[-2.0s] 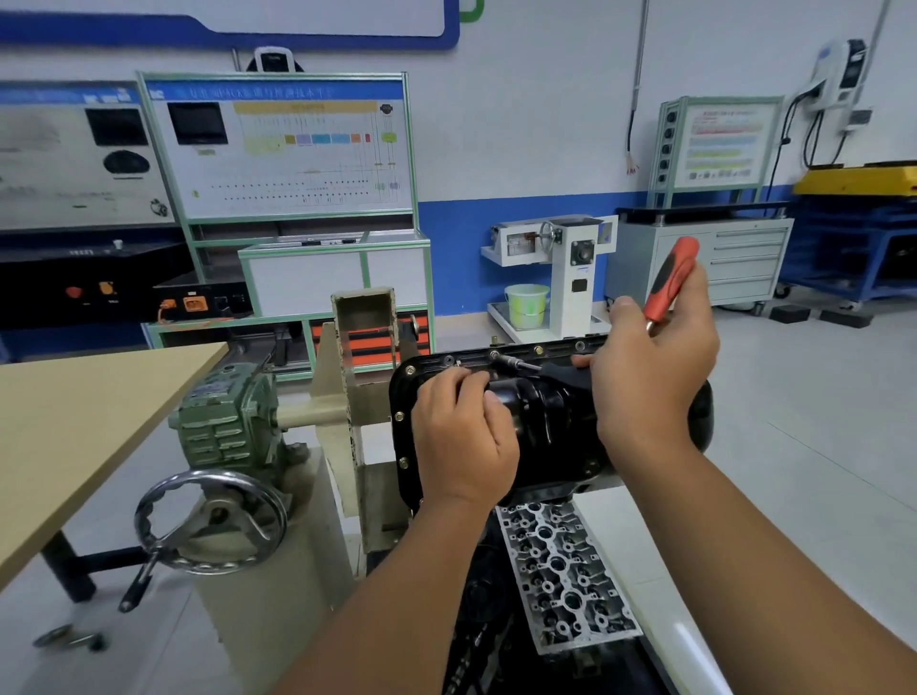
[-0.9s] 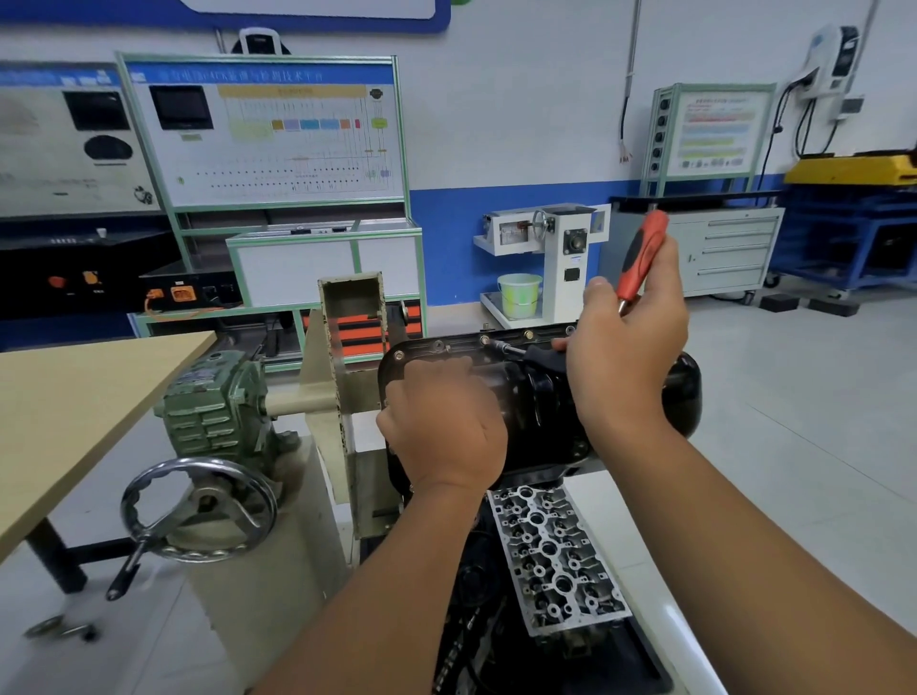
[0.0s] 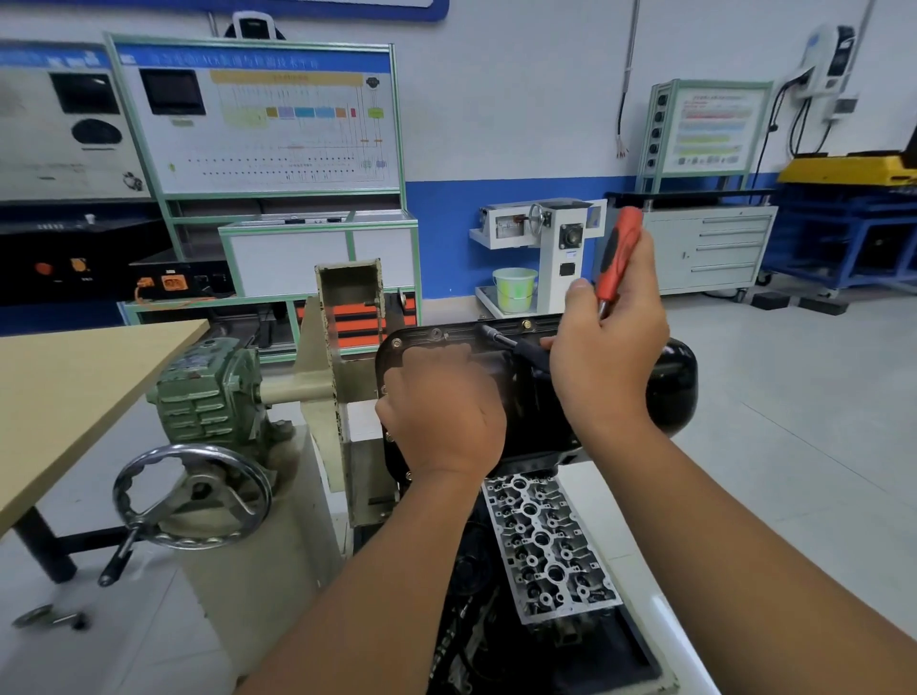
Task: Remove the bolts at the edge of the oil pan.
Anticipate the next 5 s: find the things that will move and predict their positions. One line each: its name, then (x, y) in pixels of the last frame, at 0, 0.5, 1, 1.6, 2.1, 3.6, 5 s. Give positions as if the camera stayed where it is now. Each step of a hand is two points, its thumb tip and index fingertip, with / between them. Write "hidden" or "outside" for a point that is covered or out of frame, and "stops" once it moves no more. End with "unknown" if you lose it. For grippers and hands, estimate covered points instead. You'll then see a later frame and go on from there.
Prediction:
red-handled ratchet wrench with socket extension: (603, 308) (541, 268) (597, 296) (504, 312) (611, 269) (515, 315) (570, 309)
left hand: (466, 369)/(464, 359) (471, 350)/(463, 367) (522, 356)/(514, 355) (516, 347)/(510, 347) (456, 340)/(473, 313) (517, 365)/(522, 348) (525, 365)/(527, 354)
right hand: (589, 286)/(640, 228) (515, 265)/(512, 178) (575, 278)/(632, 227) (481, 325)/(500, 220) (589, 273)/(574, 260) (491, 335)/(467, 263) (535, 313)/(558, 243)

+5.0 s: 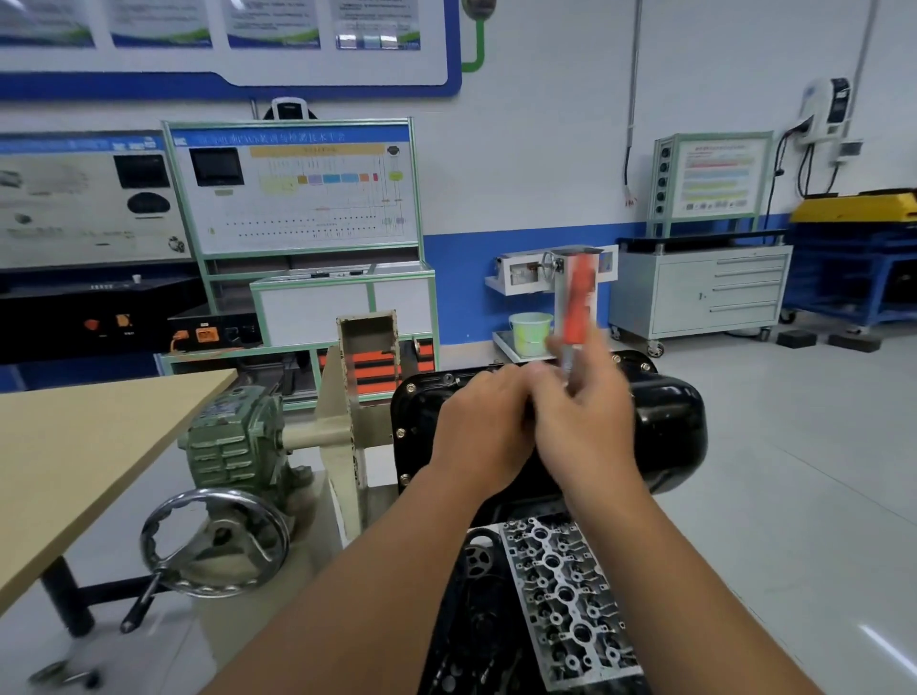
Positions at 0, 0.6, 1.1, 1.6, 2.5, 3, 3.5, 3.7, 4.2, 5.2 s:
red-handled ratchet wrench with socket extension: (569, 354) (530, 370) (490, 430) (517, 395) (775, 435) (642, 312) (621, 308) stops
left hand: (532, 407)/(534, 397) (525, 407)/(535, 389) (511, 409)/(509, 427) (529, 410)/(528, 419) (480, 374)/(492, 372) (486, 374)/(504, 376) stops
right hand: (536, 358)/(554, 294) (497, 374)/(472, 333) (503, 426)/(480, 392) (508, 395)/(489, 354) (741, 410)/(713, 424) (619, 303)/(612, 306) (596, 298)/(588, 306) (592, 299)/(585, 306) (590, 301)/(583, 306) (585, 303)/(580, 307)

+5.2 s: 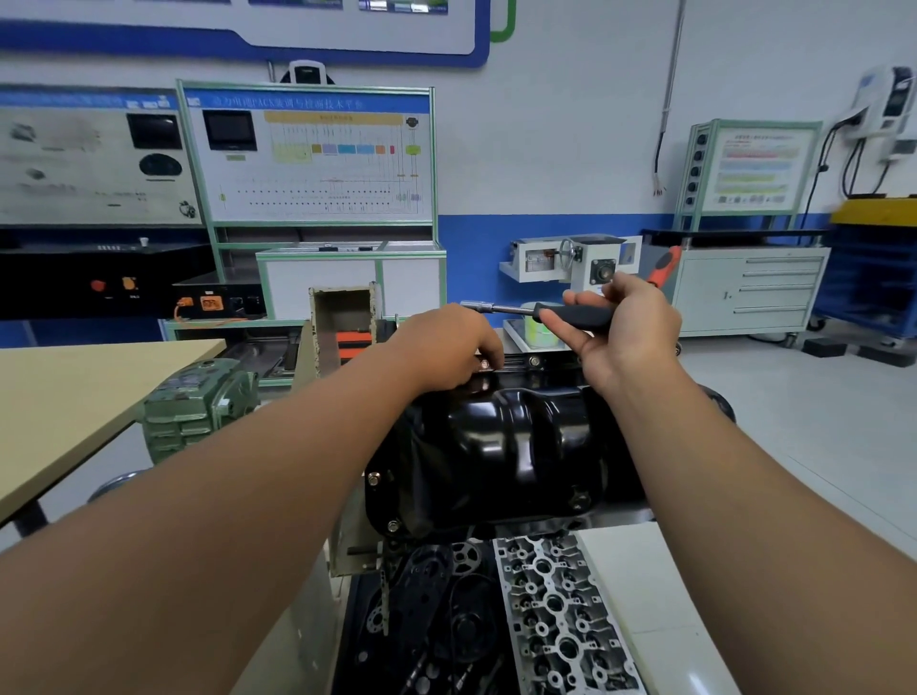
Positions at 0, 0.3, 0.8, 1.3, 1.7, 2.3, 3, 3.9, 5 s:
red-handled ratchet wrench with socket extension: (643, 294) (644, 295) (645, 295) (605, 304) (562, 244) (592, 316) (645, 405) (627, 433) (547, 330)
left hand: (478, 361)/(501, 365) (483, 358)/(491, 361) (481, 357)/(493, 361) (470, 308)/(463, 311) (432, 288)/(431, 300) (521, 348)/(533, 338) (541, 438)/(528, 385) (542, 401)/(518, 406) (516, 394)/(531, 389)
right hand: (600, 286)/(594, 290) (603, 284)/(594, 289) (602, 285)/(593, 290) (599, 265)/(580, 272) (582, 240)/(559, 257) (580, 263)/(607, 314) (580, 386)/(599, 425) (554, 391)/(547, 442) (503, 338)/(481, 308)

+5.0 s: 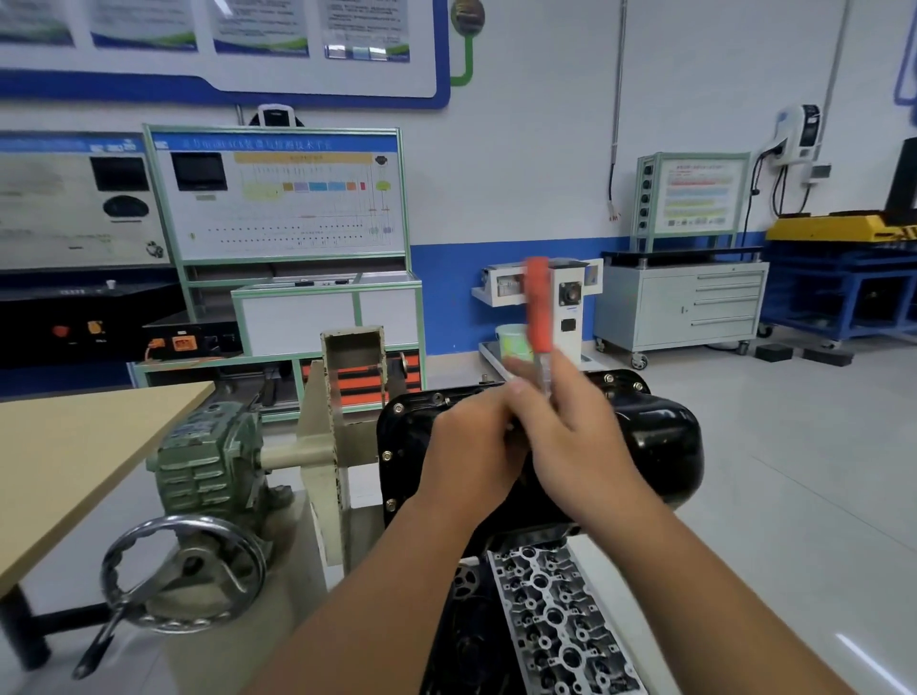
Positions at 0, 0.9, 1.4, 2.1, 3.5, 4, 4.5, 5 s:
red-handled ratchet wrench with socket extension: (545, 365) (510, 380) (531, 367) (610, 385) (596, 360) (568, 324) (558, 306) (534, 311)
left hand: (520, 420)/(531, 414) (517, 415)/(527, 415) (522, 415)/(521, 420) (529, 414)/(520, 414) (528, 412)/(534, 400) (522, 401)/(538, 388) (510, 397)/(513, 402) (532, 388)/(539, 374)
right hand: (511, 376)/(493, 353) (482, 384)/(468, 310) (522, 376)/(533, 324) (571, 359)/(583, 363) (550, 360)/(554, 345) (546, 319)/(554, 285) (534, 327)/(533, 292) (516, 352)/(566, 270)

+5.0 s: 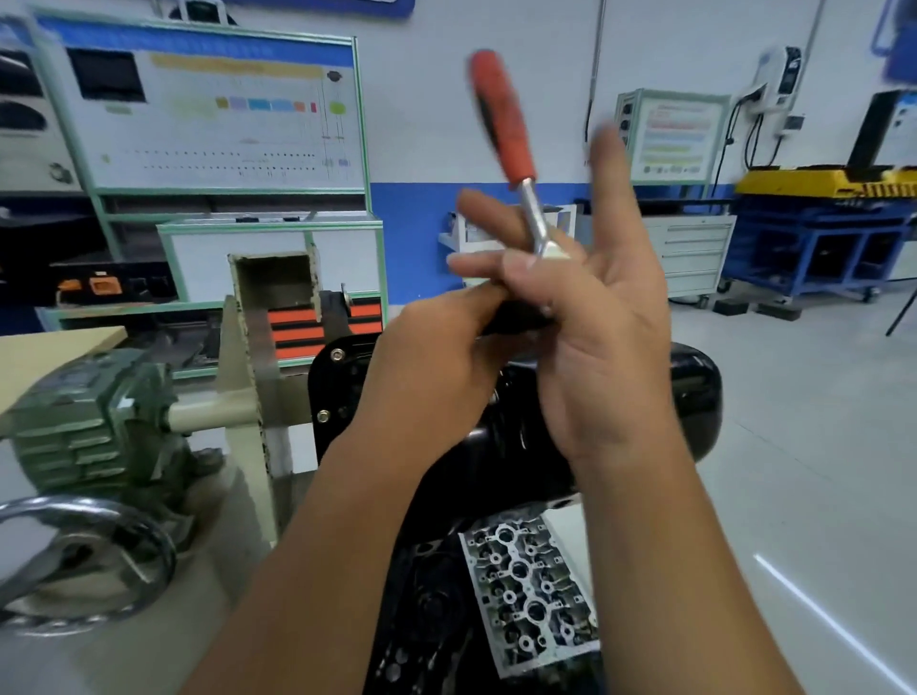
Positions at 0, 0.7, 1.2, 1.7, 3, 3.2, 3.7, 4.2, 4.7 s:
red-handled ratchet wrench with socket extension: (532, 205) (591, 239) (719, 243) (726, 265) (749, 271) (748, 270) (743, 267) (721, 259) (720, 256)
left hand: (524, 322)/(533, 303) (532, 334)/(539, 363) (404, 323)/(431, 315) (442, 342)/(468, 334) (449, 337)/(458, 343) (453, 338)/(461, 334) (444, 339)/(458, 344) (452, 335)/(467, 344) (453, 332)/(458, 335)
right hand: (505, 264)/(582, 142) (570, 244)/(586, 199) (680, 249)/(693, 242) (698, 267)/(705, 271) (721, 272)/(723, 281) (723, 273)/(722, 282) (717, 272)/(716, 279) (698, 264)/(699, 265) (697, 264)/(697, 264)

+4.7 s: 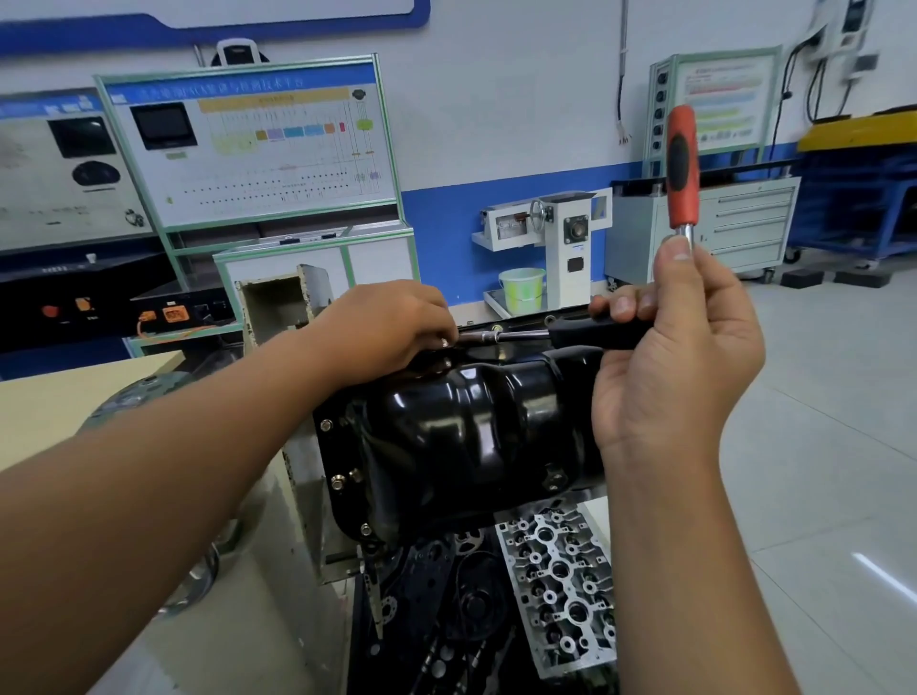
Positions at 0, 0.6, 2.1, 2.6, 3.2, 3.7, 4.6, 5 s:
red-handled ratchet wrench with socket extension: (685, 238) (693, 241) (704, 243) (746, 255) (717, 246) (647, 249) (649, 251) (531, 271)
left hand: (442, 336)/(449, 339) (440, 341)/(446, 340) (417, 350)/(432, 347) (439, 308)/(438, 301) (453, 294)/(480, 282) (482, 312)/(521, 308) (474, 314)/(526, 296) (443, 291)/(452, 298)
right hand: (662, 249)/(662, 249) (669, 250)/(667, 258) (683, 250)/(683, 265) (711, 260)/(709, 280) (689, 250)/(686, 273) (611, 278)/(629, 321) (602, 230)/(662, 147) (487, 278)/(482, 153)

